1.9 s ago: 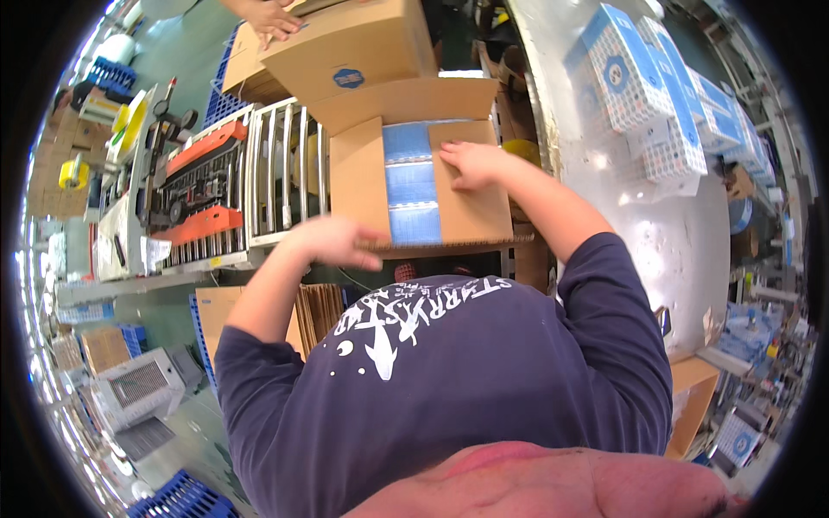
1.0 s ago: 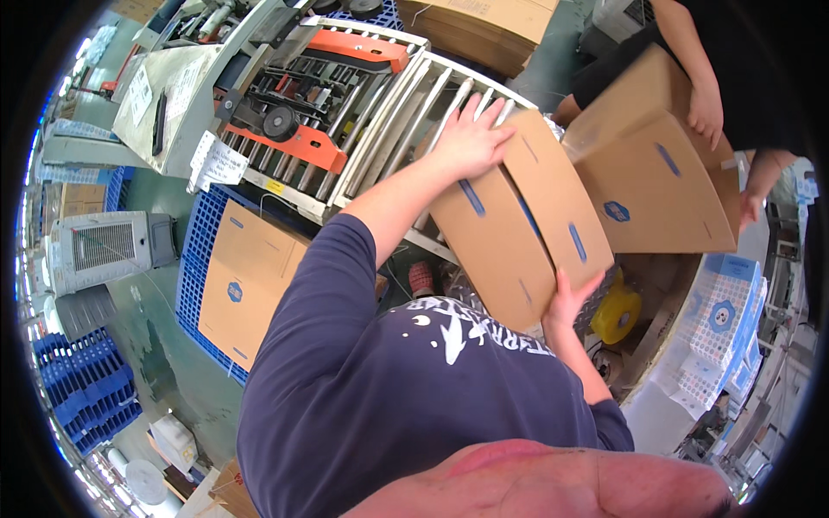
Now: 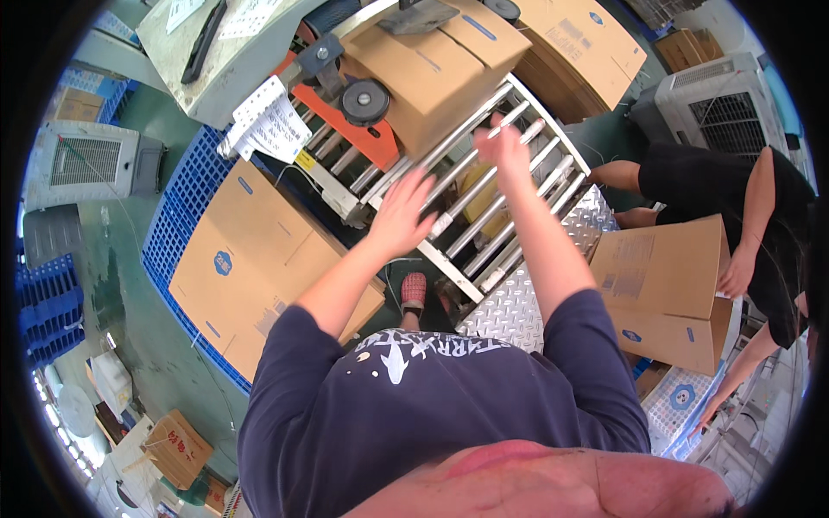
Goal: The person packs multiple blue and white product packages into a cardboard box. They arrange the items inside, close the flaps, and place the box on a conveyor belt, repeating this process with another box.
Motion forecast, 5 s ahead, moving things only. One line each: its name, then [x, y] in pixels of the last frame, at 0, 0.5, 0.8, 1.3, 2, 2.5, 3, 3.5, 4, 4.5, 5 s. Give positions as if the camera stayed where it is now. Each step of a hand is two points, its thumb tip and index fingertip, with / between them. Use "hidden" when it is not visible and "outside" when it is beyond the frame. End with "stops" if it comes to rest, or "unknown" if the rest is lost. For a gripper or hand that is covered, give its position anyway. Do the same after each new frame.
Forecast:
brown cardboard box: [259, 265] [264, 298] [237, 316] outside [597, 475] [601, 441] [608, 454] [594, 376] [618, 447] [574, 388] [576, 350]
blue and white package: hidden hidden hidden hidden hidden hidden hidden hidden [653, 509] [653, 509] [660, 485]
left hand: [428, 222]/[426, 183] [370, 313]/[382, 293] [304, 333]/[301, 313] outside [648, 417]/[637, 381] [575, 467]/[582, 431] [568, 445]/[615, 407] [516, 340]/[514, 333] [579, 491]/[591, 475] [531, 368]/[558, 334] [547, 388]/[554, 355]
right hand: [502, 130]/[495, 134] [489, 372]/[491, 363] [497, 388]/[499, 377] [569, 461]/[605, 460] [609, 484]/[622, 490] [569, 479]/[577, 475] [666, 456]/[680, 440] [638, 436]/[637, 425] [643, 463]/[662, 444] [586, 445]/[596, 440] [647, 471]/[665, 468]

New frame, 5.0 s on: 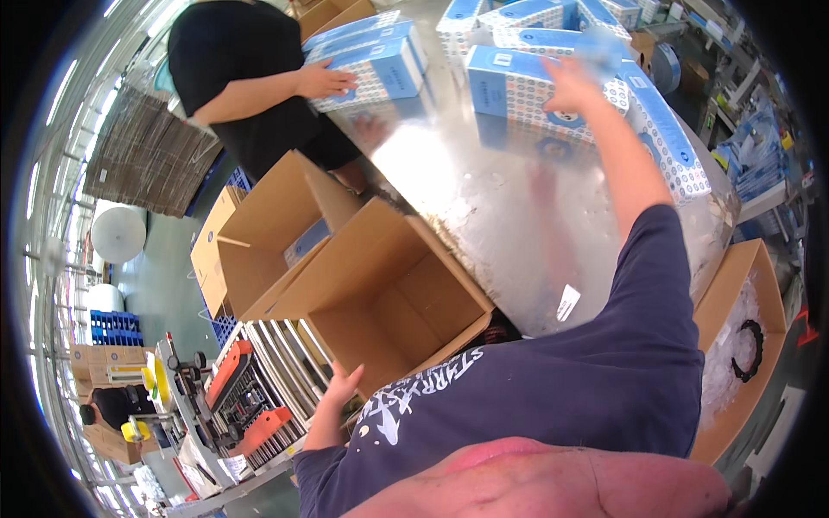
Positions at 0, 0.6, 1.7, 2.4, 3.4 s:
brown cardboard box: [385, 298] [367, 293] stops
blue and white package: [538, 91] [572, 180] [572, 180] [442, 182] [390, 323]
blue and white package: [665, 136] [650, 142] [562, 151] [528, 165] [411, 350]
blue and white package: [602, 26] [602, 26] [604, 94] [621, 166] [437, 372]
left hand: [359, 369]/[341, 358] [392, 279]/[388, 257] [490, 193]/[481, 196] [454, 256]/[461, 216] [384, 325]/[378, 291]
right hand: [551, 114]/[542, 68] [663, 165]/[660, 116] [606, 137]/[591, 89] [594, 254]/[595, 199] [706, 293]/[710, 280]

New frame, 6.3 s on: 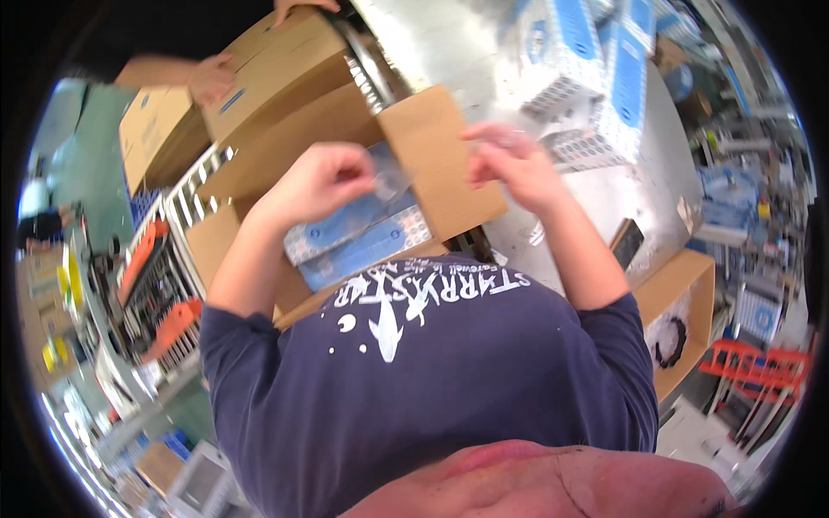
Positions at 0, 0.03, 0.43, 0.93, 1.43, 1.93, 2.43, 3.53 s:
blue and white package: [557, 54] [557, 54] [588, 36] [568, 17] [568, 11] [569, 9] [558, 12] [521, 36]
blue and white package: [618, 97] [618, 97] [618, 97] [574, 59] [567, 64] [561, 64] [577, 57] [576, 78]
blue and white package: hidden hidden [621, 42] [621, 42] [621, 42] [621, 42] [621, 42] [606, 131]
left hand: [361, 197]/[362, 187] [354, 201]/[355, 189] [586, 64]/[593, 43] [536, 60]/[529, 35] [533, 63]/[518, 33] [533, 54]/[517, 24] [536, 63]/[530, 37] [491, 89]/[492, 60]
right hand: [487, 149]/[472, 135] [522, 141]/[505, 131] [692, 273]/[704, 273] [561, 84]/[560, 65] [692, 194]/[706, 205] [676, 190]/[677, 196] [668, 151]/[682, 140] [629, 112]/[598, 96]

